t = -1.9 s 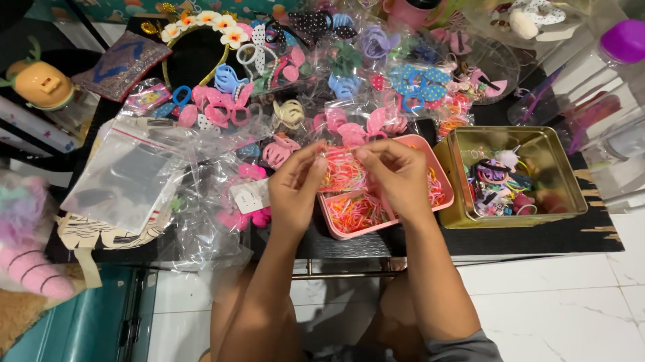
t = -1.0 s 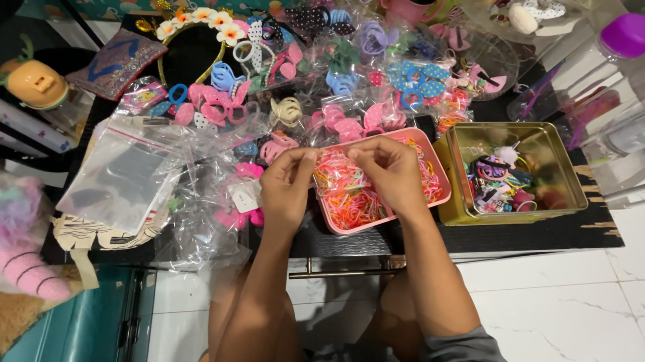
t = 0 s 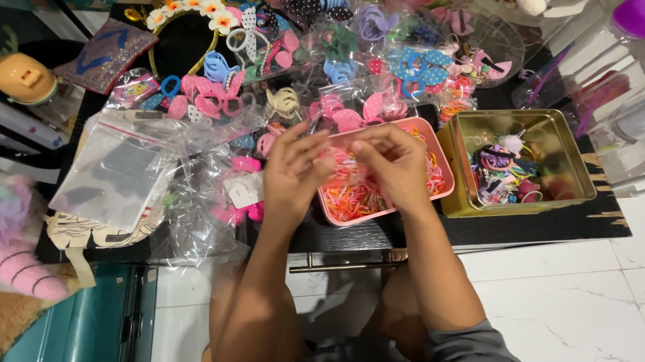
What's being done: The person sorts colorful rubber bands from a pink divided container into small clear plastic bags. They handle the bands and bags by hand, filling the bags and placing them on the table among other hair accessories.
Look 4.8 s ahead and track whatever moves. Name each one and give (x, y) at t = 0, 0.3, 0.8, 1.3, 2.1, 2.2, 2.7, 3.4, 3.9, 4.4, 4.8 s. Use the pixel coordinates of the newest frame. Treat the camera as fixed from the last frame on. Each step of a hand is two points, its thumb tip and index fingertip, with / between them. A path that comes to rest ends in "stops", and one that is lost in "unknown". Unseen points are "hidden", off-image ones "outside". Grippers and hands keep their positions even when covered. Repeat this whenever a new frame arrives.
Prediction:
small clear bag filled with rubber bands: (341, 164) (319, 154) (313, 147) (320, 153) (346, 169) (346, 168) (354, 163) (348, 188) (325, 191) (313, 187) (315, 191)
left hand: (337, 164)/(306, 124) (321, 159)/(308, 144) (327, 161)/(306, 136) (333, 164)/(317, 139) (356, 177)/(349, 154) (357, 177)/(347, 155) (358, 179)/(343, 146) (322, 188)/(318, 165) (301, 189)/(303, 177) (292, 192)/(277, 167) (292, 204)/(251, 154)
right hand: (353, 143)/(353, 132) (361, 155)/(355, 152) (355, 212)/(355, 207) (369, 160)/(375, 149) (364, 149)/(367, 147) (365, 148)/(368, 146) (369, 158)/(389, 110) (376, 154)/(382, 150) (348, 165)/(346, 147) (335, 157)/(336, 153) (336, 155)/(337, 153)

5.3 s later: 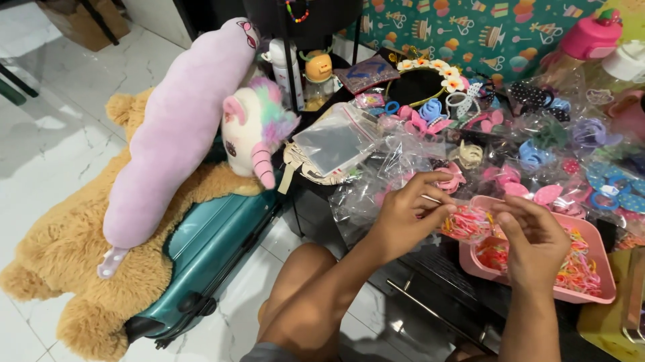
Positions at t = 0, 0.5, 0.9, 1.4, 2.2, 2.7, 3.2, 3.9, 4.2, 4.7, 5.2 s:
small clear bag filled with rubber bands: (468, 222) (476, 217) (490, 221) (501, 225) (518, 236) (519, 241) (519, 235) (516, 238) (513, 240) (514, 234) (509, 235)
left hand: (452, 210)/(451, 180) (455, 212)/(456, 204) (450, 194)/(446, 195) (483, 210)/(487, 203) (501, 217)/(505, 212) (500, 218)/(507, 214) (500, 215)/(499, 214) (510, 227)/(512, 218) (501, 224)/(496, 193) (504, 214)/(507, 207) (493, 211)/(498, 206)
right hand: (501, 212)/(510, 198) (506, 211)/(512, 207) (526, 211)/(530, 211) (522, 219)/(529, 213) (540, 238)/(547, 230) (548, 247)/(554, 241) (547, 243)/(551, 244) (551, 236)/(562, 235) (532, 235)/(536, 228) (542, 234)/(544, 224) (545, 238)/(551, 231)

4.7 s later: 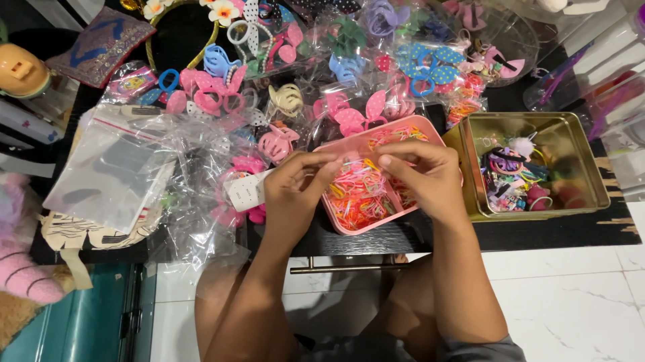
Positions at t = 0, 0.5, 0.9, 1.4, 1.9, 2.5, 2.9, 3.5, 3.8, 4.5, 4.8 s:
small clear bag filled with rubber bands: (358, 177) (355, 179) (353, 175) (357, 173) (353, 175) (357, 177) (356, 175) (360, 175) (358, 177) (355, 172) (350, 152)
left hand: (338, 164)/(337, 155) (328, 163)/(329, 156) (315, 159)/(324, 165) (331, 171)/(328, 155) (323, 163)/(327, 162) (319, 170)/(330, 174) (327, 174)/(329, 170) (335, 183)/(331, 172) (333, 179)/(327, 170) (348, 182)/(332, 140) (335, 182)/(321, 143)
right hand: (381, 159)/(379, 147) (386, 159)/(387, 151) (386, 161)/(385, 158) (386, 157)/(391, 140) (388, 160)/(387, 159) (387, 163)/(391, 168) (383, 162)/(388, 167) (390, 157)/(393, 166) (398, 164)/(386, 160) (376, 179)/(389, 136) (387, 146)/(391, 118)

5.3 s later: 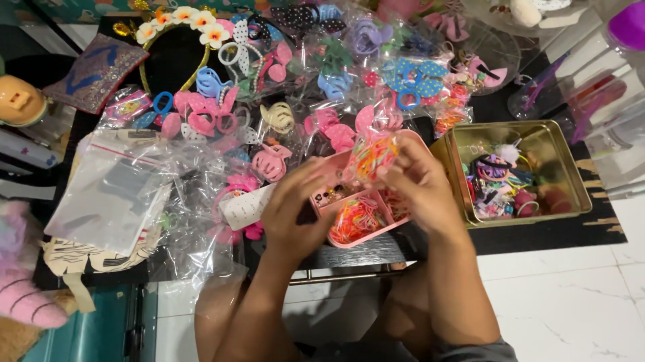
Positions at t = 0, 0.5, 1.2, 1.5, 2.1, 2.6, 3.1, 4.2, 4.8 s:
small clear bag filled with rubber bands: (373, 158) (470, 94) (457, 100) (461, 105) (469, 114) stops
small empty clear plastic bag: hidden hidden hidden hidden hidden (256, 180) (302, 165) (344, 144) (353, 148)
crumpled bunch of clear plastic bags: (197, 223) (197, 223) (197, 223) (197, 223) (200, 196) (214, 211) (211, 215) (181, 241) (181, 241)
left hand: (347, 203)/(328, 178) (366, 228)/(349, 221) (333, 194)/(312, 210) (261, 168)/(253, 159) (183, 177)/(151, 154) (204, 182)/(171, 160) (184, 181)/(143, 157) (164, 206)/(58, 174) (229, 171)/(232, 172)
right hand: (375, 170)/(380, 142) (490, 98)/(483, 67) (471, 85)/(444, 81) (409, 117)/(397, 83) (345, 194)/(338, 164) (301, 198)/(289, 186) (348, 159)/(337, 154) (373, 146)/(377, 126) (382, 146)/(386, 128)

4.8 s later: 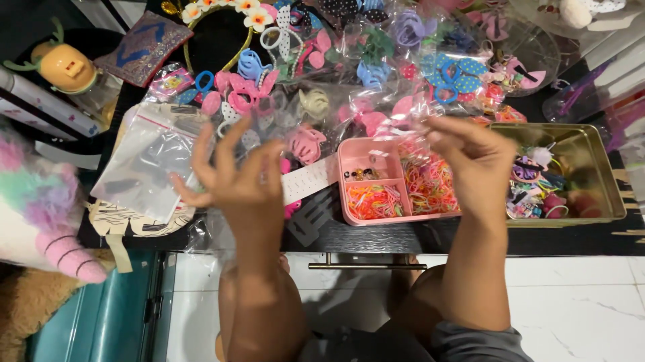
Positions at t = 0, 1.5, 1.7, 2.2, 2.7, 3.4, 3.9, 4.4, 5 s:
small empty clear plastic bag: (398, 136) (435, 200) (509, 192) (455, 175) (375, 185) (315, 156) (315, 150) (326, 158) (355, 168)
left hand: (278, 148)/(283, 149) (327, 171)/(353, 179) (283, 151)/(283, 148) (330, 162)/(311, 159) (356, 169)/(374, 168) (325, 155)/(306, 132) (313, 149)/(310, 134) (333, 154)/(322, 133) (349, 161)/(347, 142)
right hand: (427, 136)/(434, 118) (466, 184)/(462, 171) (527, 175)/(526, 159) (486, 165)/(480, 167) (383, 238)/(370, 249) (372, 208)/(370, 183) (372, 209)/(369, 201) (380, 199)/(375, 188) (377, 189)/(370, 173)

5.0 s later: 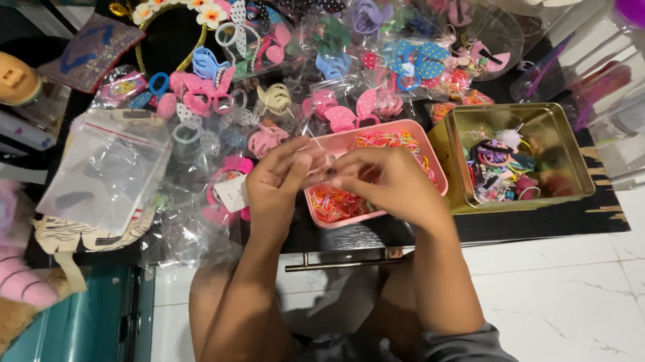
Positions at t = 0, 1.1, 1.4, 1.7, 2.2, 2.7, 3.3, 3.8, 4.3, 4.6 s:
small empty clear plastic bag: (314, 164) (301, 176) (316, 175) (288, 158) (285, 149) (318, 154) (324, 155) (329, 151) (331, 151) (334, 145)
left hand: (307, 158)/(305, 137) (280, 156)/(257, 120) (299, 161)/(310, 146) (292, 154)/(287, 143) (280, 150)/(281, 126) (302, 149)/(283, 141) (302, 148)/(293, 142) (305, 149)/(297, 141) (321, 159)/(312, 146) (317, 155)/(308, 146)
right hand: (338, 185)/(330, 169) (338, 196)/(338, 196) (338, 187)/(332, 182) (332, 217)/(335, 196) (342, 202)/(337, 198) (350, 169)/(346, 164) (356, 174)/(352, 165) (366, 160)/(363, 153) (353, 149)/(352, 152) (363, 135)/(367, 130)

